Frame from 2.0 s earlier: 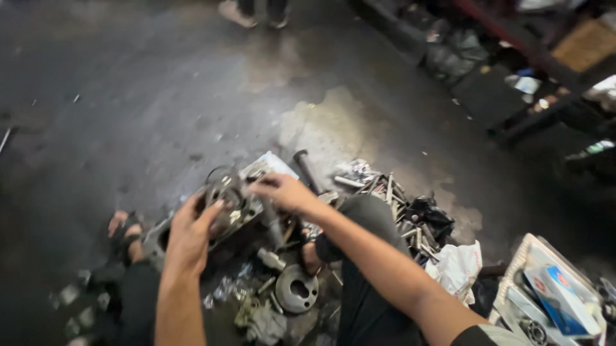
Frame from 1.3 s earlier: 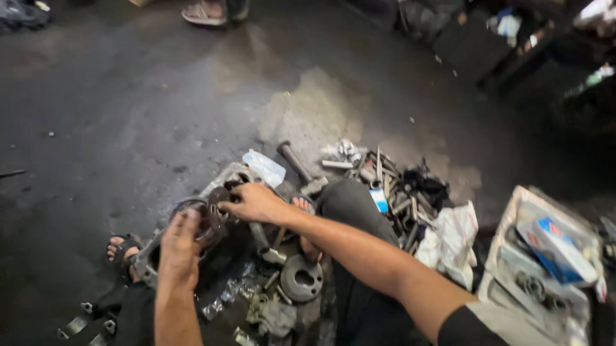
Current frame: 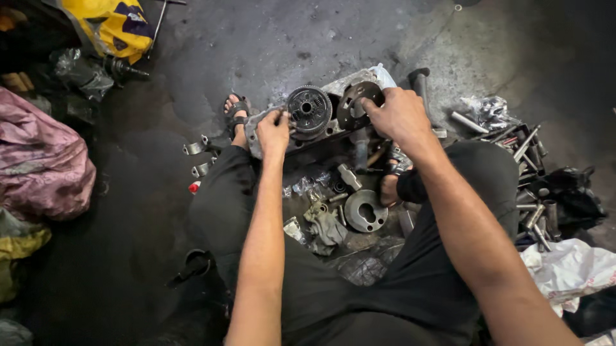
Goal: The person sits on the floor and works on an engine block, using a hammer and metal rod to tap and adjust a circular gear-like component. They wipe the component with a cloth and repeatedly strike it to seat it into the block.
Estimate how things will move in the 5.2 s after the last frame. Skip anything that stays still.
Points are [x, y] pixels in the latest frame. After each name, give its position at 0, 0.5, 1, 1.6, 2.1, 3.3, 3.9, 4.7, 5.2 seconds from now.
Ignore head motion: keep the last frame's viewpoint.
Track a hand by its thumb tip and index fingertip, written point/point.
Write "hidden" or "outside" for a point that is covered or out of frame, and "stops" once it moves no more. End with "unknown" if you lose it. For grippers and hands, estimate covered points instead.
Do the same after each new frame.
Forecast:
round metal plate with holes: [360, 104] [363, 108] [359, 115] [359, 126] [362, 127] [336, 150] [301, 121] [235, 110] [229, 114]
left hand: [287, 111]/[284, 108] [322, 123]/[299, 94] [323, 138]/[299, 100] [320, 134]/[303, 98] [325, 140]/[297, 93] [343, 172]/[330, 121] [284, 122]/[290, 89] [206, 108]/[243, 87] [205, 116]/[237, 100]
right hand: [365, 102]/[384, 102] [366, 106]/[389, 106] [361, 111]/[383, 115] [360, 122]/[382, 125] [364, 124]/[386, 123] [347, 137]/[366, 137] [366, 113]/[379, 109] [395, 172]/[398, 186] [607, 293]/[600, 294]

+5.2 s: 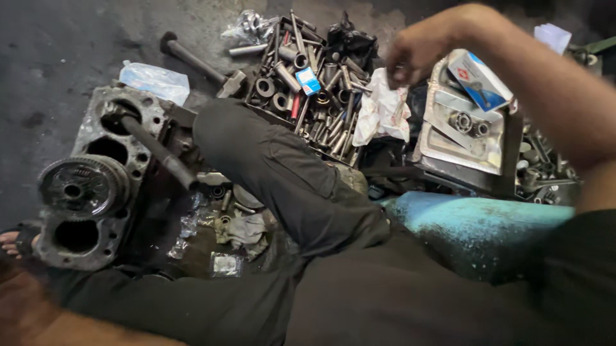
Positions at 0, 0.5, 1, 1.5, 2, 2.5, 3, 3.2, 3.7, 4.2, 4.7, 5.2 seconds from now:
round metal plate with holes: outside outside outside outside [58, 232] [109, 224] [111, 218] [116, 217] [96, 230] [56, 256] [66, 230] [65, 234]
dirty grey cloth: [242, 232] [242, 232] [242, 232] [226, 236] [117, 206] [100, 198] [91, 179] [88, 181] [75, 191] [109, 203] [79, 185] [73, 163]
left hand: outside outside outside outside outside/[2, 219] [42, 216]/[66, 191] [52, 212]/[76, 189] [49, 224]/[89, 185] [18, 246]/[73, 191] outside/[10, 237] [2, 251]/[21, 212] outside/[16, 219]
right hand: [402, 86]/[401, 90] [452, 106]/[457, 98] [222, 207]/[235, 195] [242, 266]/[248, 253] [120, 193]/[143, 185] [104, 225]/[80, 218] [114, 195]/[71, 191] [104, 194]/[62, 194] [96, 204]/[55, 203] [151, 231]/[122, 234] [103, 214]/[91, 212] [55, 199]/[35, 194]

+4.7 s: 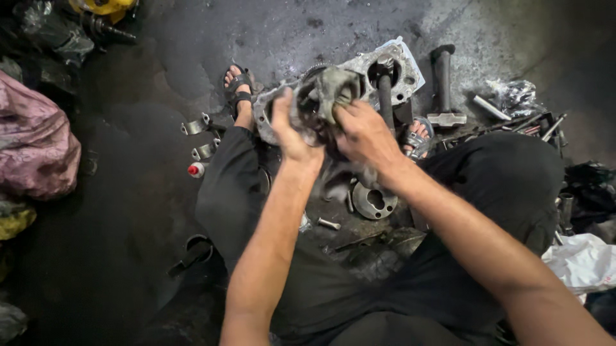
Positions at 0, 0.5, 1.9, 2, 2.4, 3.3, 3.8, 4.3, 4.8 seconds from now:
round metal plate with holes: [313, 113] [315, 116] [300, 123] [294, 122] [283, 131] hidden hidden hidden hidden
dirty grey cloth: [338, 94] [364, 84] [322, 130] [326, 124] [319, 121] [376, 145] [380, 143] [383, 141] [393, 139]
left hand: [283, 91]/[310, 81] [280, 95]/[309, 83] [276, 91]/[310, 89] [267, 96]/[302, 93] [262, 97]/[287, 84] [325, 140]/[307, 107] [337, 140]/[314, 112] [335, 142]/[314, 107] [326, 139]/[313, 107]
right hand: [336, 126]/[335, 118] [349, 97]/[347, 84] [345, 187]/[325, 169] [357, 173]/[342, 159] [333, 174]/[320, 162] [357, 94]/[353, 86] [320, 97]/[325, 93] [345, 86]/[344, 83] [339, 124]/[341, 124]

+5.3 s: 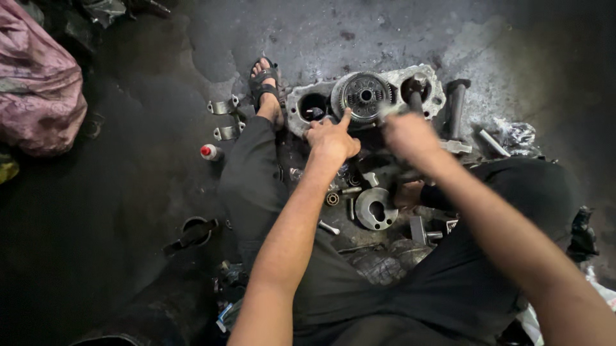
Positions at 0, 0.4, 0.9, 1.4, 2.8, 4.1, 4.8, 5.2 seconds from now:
dirty grey cloth: [393, 117] [402, 153] [352, 110] [416, 167] [380, 193] [412, 225] [347, 208] [347, 208]
left hand: [356, 143]/[348, 108] [356, 144]/[347, 109] [346, 150]/[344, 114] [359, 133]/[347, 89] [381, 117]/[363, 69] [396, 231]/[392, 215] [367, 119]/[353, 75] [383, 92]/[366, 66]
right hand: [387, 129]/[388, 129] [396, 114]/[399, 111] [358, 123]/[354, 116] [375, 202]/[372, 201] [360, 243]/[358, 240] [452, 88]/[463, 108] [421, 138]/[436, 143] [417, 103]/[415, 123]

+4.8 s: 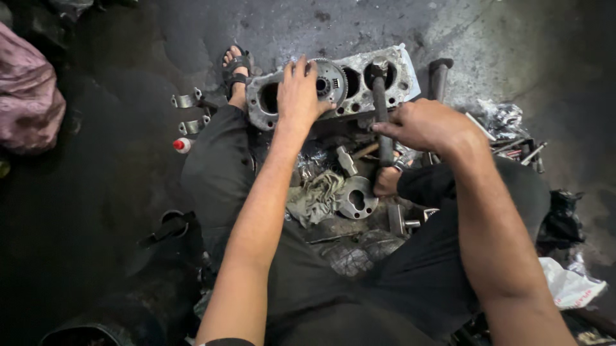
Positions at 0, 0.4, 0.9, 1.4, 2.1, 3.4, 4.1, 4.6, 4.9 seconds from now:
handful of small metal rivets: hidden hidden [338, 134] [324, 131] hidden [299, 110] [309, 122] [257, 88] [279, 75]
left hand: [330, 108]/[312, 61] [338, 80]/[319, 52] [325, 105]/[357, 103] [317, 103]/[342, 105] [239, 79]/[253, 94] [276, 90]/[297, 90] [289, 99]/[313, 95] [235, 63]/[248, 73] [254, 47]/[268, 59]
right hand: [376, 129]/[397, 133] [368, 92]/[372, 113] [344, 143]/[327, 122] [345, 146]/[316, 127] [342, 98]/[340, 98] [305, 121]/[306, 106] [330, 130]/[319, 125] [322, 68]/[322, 65] [314, 66]/[317, 61]

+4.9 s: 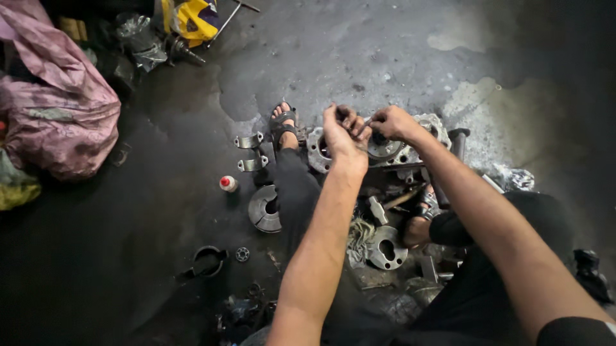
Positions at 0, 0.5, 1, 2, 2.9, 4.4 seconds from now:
handful of small metal rivets: [350, 126] [367, 115] [375, 125] [340, 139] [348, 141] hidden
left hand: [332, 103]/[344, 113] [354, 95]/[364, 107] [364, 106]/[376, 102] [344, 141]/[337, 126] [351, 130]/[353, 130] [375, 160]/[371, 153]
right hand: [366, 123]/[366, 120] [371, 128]/[371, 118] [388, 145]/[386, 129] [409, 125]/[411, 113] [380, 130]/[385, 125] [401, 158]/[402, 142]

